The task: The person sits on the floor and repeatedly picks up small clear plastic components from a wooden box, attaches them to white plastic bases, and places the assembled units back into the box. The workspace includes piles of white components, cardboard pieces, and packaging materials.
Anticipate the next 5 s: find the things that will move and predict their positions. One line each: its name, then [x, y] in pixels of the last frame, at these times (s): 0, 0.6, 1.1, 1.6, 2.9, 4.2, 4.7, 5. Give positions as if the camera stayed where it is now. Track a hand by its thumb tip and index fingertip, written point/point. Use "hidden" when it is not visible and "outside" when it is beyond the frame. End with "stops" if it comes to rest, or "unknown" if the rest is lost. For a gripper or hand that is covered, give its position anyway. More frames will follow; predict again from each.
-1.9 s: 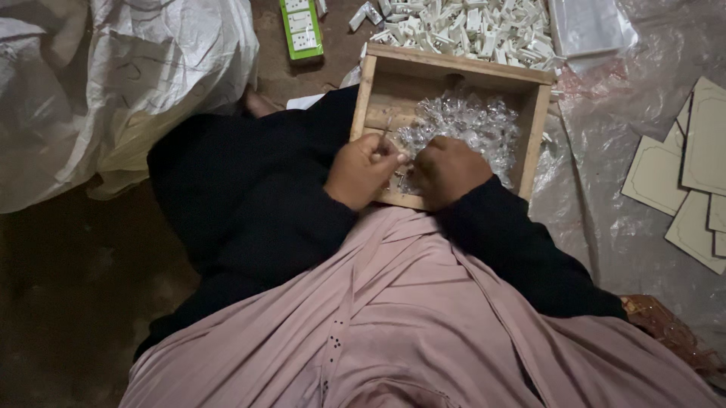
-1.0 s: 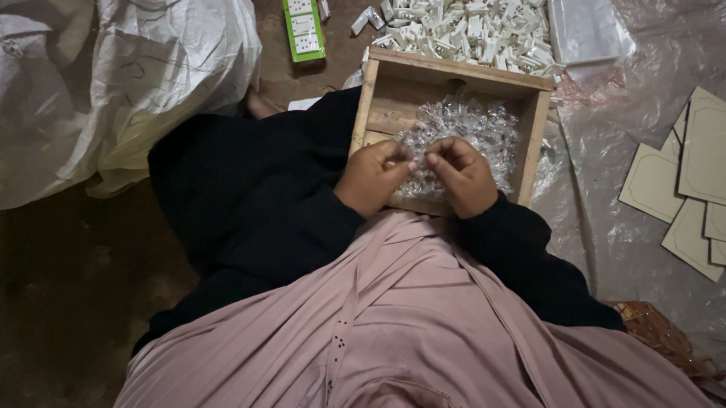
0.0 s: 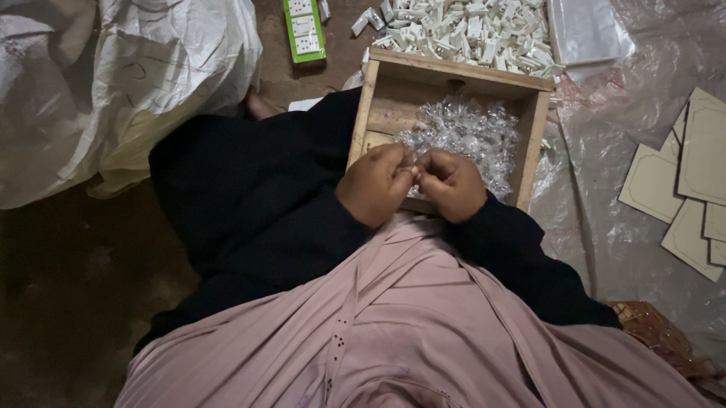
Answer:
thin metal tool: [408, 159] [424, 165] hidden hidden [399, 151] [404, 151] [382, 137] [391, 148]
small clear plastic component: [416, 171] [432, 162] [410, 165] [406, 166] [413, 170] [420, 167] hidden hidden
left hand: [410, 171]/[402, 168] [411, 181]/[411, 173] [394, 178]/[395, 175] [401, 176]/[398, 173] [406, 172]/[403, 166] [412, 175]/[408, 157] [397, 162]/[391, 159] [403, 168]/[400, 168]
right hand: [418, 175]/[415, 177] [444, 154]/[435, 155] [418, 173]/[413, 162] [409, 171]/[406, 164] [420, 168]/[418, 168] [426, 169]/[430, 167] [452, 155]/[450, 147] [428, 187]/[434, 175]

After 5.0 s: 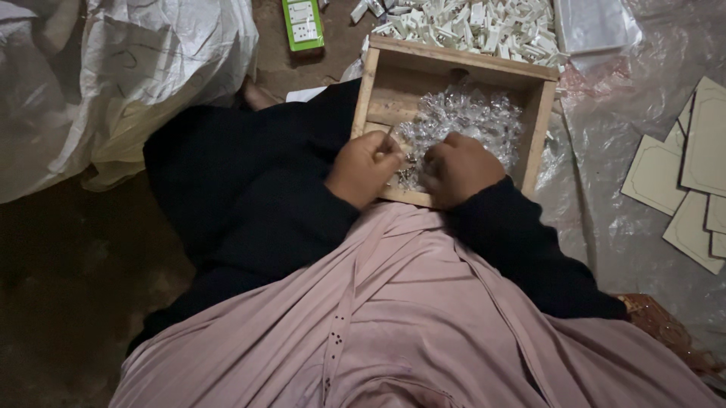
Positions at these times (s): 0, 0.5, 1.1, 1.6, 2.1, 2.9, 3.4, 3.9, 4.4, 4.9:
thin metal tool: [387, 137] [393, 139] [389, 142] [392, 140] [400, 142] hidden hidden [417, 151] [415, 139] [406, 126]
small clear plastic component: [405, 158] [412, 160] [409, 161] [407, 162] [415, 152] [400, 160] [406, 160] [421, 172] [416, 157] [422, 156]
left hand: [400, 158]/[397, 158] [407, 167]/[406, 149] [403, 162]/[401, 163] [400, 160]/[396, 160] [393, 156]/[389, 161] [395, 168]/[390, 165] [398, 161]/[389, 157] [417, 182]/[406, 165] [407, 160]/[400, 153] [397, 149]/[394, 146]
right hand: [425, 177]/[431, 165] [433, 153]/[429, 153] [421, 157]/[418, 158] [412, 170]/[413, 166] [423, 151]/[419, 155] [403, 167]/[400, 154] [408, 162]/[414, 167] [413, 179]/[417, 171] [421, 160]/[420, 169] [426, 159]/[421, 158]

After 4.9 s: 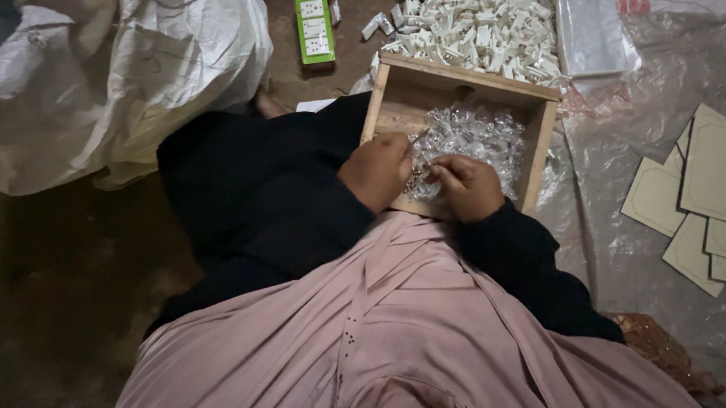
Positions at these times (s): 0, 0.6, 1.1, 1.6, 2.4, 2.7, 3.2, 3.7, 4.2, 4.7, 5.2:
thin metal tool: [417, 137] [421, 142] [395, 139] [402, 152] [404, 146] [407, 147] [411, 149] [422, 152] [421, 158] hidden hidden
small clear plastic component: hidden hidden hidden [415, 167] [426, 162] [414, 171] [422, 168] [425, 158] [431, 156] [417, 162] [416, 170]
left hand: [408, 158]/[405, 155] [418, 164]/[417, 155] [412, 168]/[402, 163] [416, 169]/[407, 176] [420, 168]/[412, 167] [416, 171]/[415, 166] [416, 168]/[414, 163] [419, 166]/[416, 167] [414, 183]/[410, 178] [400, 188]/[404, 180] [406, 183]/[405, 175]
right hand: [436, 169]/[430, 169] [438, 168]/[438, 168] [482, 155]/[483, 140] [449, 149]/[451, 143] [440, 160]/[439, 161] [448, 154]/[445, 157] [426, 173]/[422, 169] [441, 162]/[433, 153] [441, 157]/[435, 151] [430, 168]/[425, 158] [418, 172]/[425, 145]

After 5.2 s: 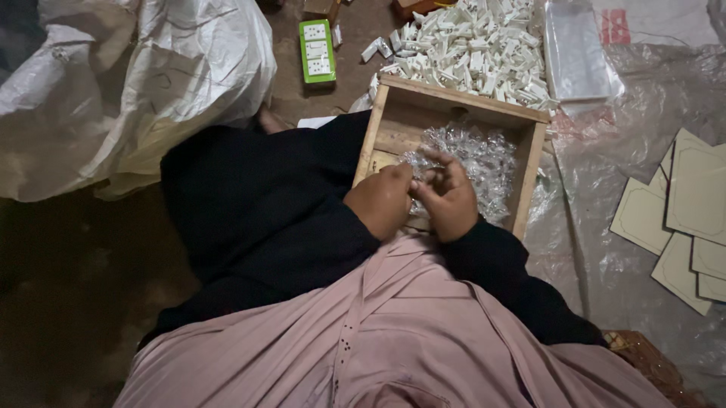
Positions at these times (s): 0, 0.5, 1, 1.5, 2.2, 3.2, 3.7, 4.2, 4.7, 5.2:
thin metal tool: hidden hidden [407, 157] [411, 153] hidden [405, 156] [390, 149] [393, 152] [401, 168] [410, 169]
small clear plastic component: hidden hidden hidden hidden hidden hidden hidden [405, 171] [410, 183] [422, 172]
left hand: [405, 194]/[403, 186] [406, 167]/[397, 159] [412, 180]/[410, 177] [405, 174]/[400, 168] [409, 184]/[404, 177] [415, 175]/[409, 173] [404, 170]/[404, 169] [404, 171]/[400, 169] [412, 182]/[405, 175] [418, 183]/[415, 176]
right hand: [416, 182]/[422, 156] [418, 186]/[425, 189] [431, 182]/[428, 185] [424, 187]/[426, 191] [424, 192]/[429, 194] [427, 188]/[425, 180] [425, 186]/[418, 175] [428, 167]/[431, 163] [424, 185]/[421, 178] [430, 180]/[431, 169]

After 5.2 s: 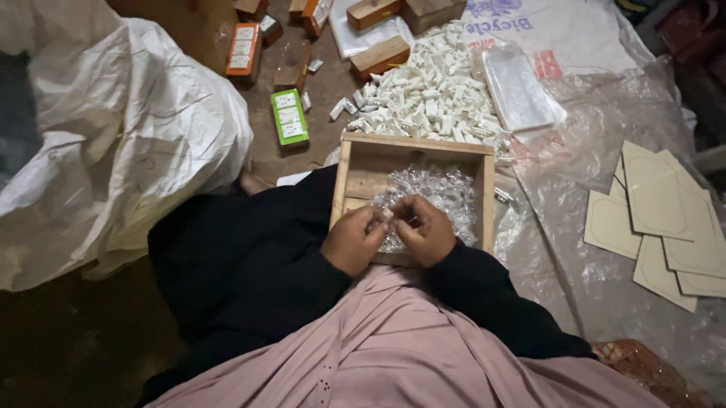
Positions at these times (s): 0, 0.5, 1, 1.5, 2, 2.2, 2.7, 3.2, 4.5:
small clear plastic component: [387, 215] [384, 221] [384, 229] [387, 220] [381, 226] [377, 233] [381, 226] hidden [398, 219]
left hand: [385, 226]/[382, 220] [383, 226]/[381, 225] [381, 233]/[377, 230] [381, 237]/[381, 235] [373, 240]/[370, 238] [372, 237]/[371, 234] [377, 228]/[370, 228] [354, 199]/[351, 200] [375, 219]/[373, 213]
right hand: [395, 222]/[395, 211] [386, 224]/[385, 216] [384, 240]/[383, 235] [392, 219]/[387, 220] [389, 229]/[384, 219] [378, 260]/[376, 241] [384, 227]/[386, 230] [386, 258]/[387, 253] [403, 223]/[405, 220]

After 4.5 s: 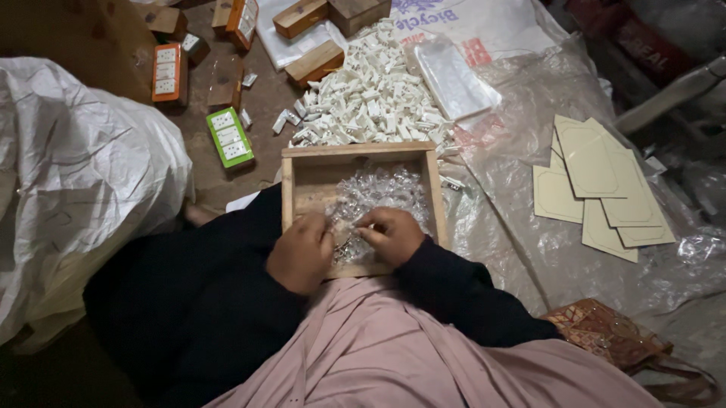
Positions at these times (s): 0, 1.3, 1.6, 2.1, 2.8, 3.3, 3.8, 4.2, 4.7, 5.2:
thin metal tool: hidden [305, 207] [309, 208] [318, 218] [306, 209] [319, 222] [332, 228] [334, 223] [329, 218] [323, 214]
small clear plastic component: hidden [324, 221] [325, 223] [342, 232] [321, 227] [338, 230] [341, 234] [349, 217] [341, 223] [337, 232]
left hand: [329, 232]/[326, 225] [325, 224]/[323, 222] [325, 228]/[322, 227] [340, 239]/[335, 219] [318, 229]/[320, 224] [335, 236]/[330, 234] [335, 242]/[330, 238] [330, 239]/[331, 236] [333, 247]/[332, 238] [323, 229]/[319, 227]
right hand: [359, 231]/[360, 227] [349, 211]/[343, 206] [339, 211]/[342, 205] [346, 228]/[347, 227] [328, 216]/[335, 209] [342, 233]/[335, 210] [347, 237]/[345, 235] [354, 212]/[350, 213] [350, 219]/[345, 215] [338, 229]/[337, 207]

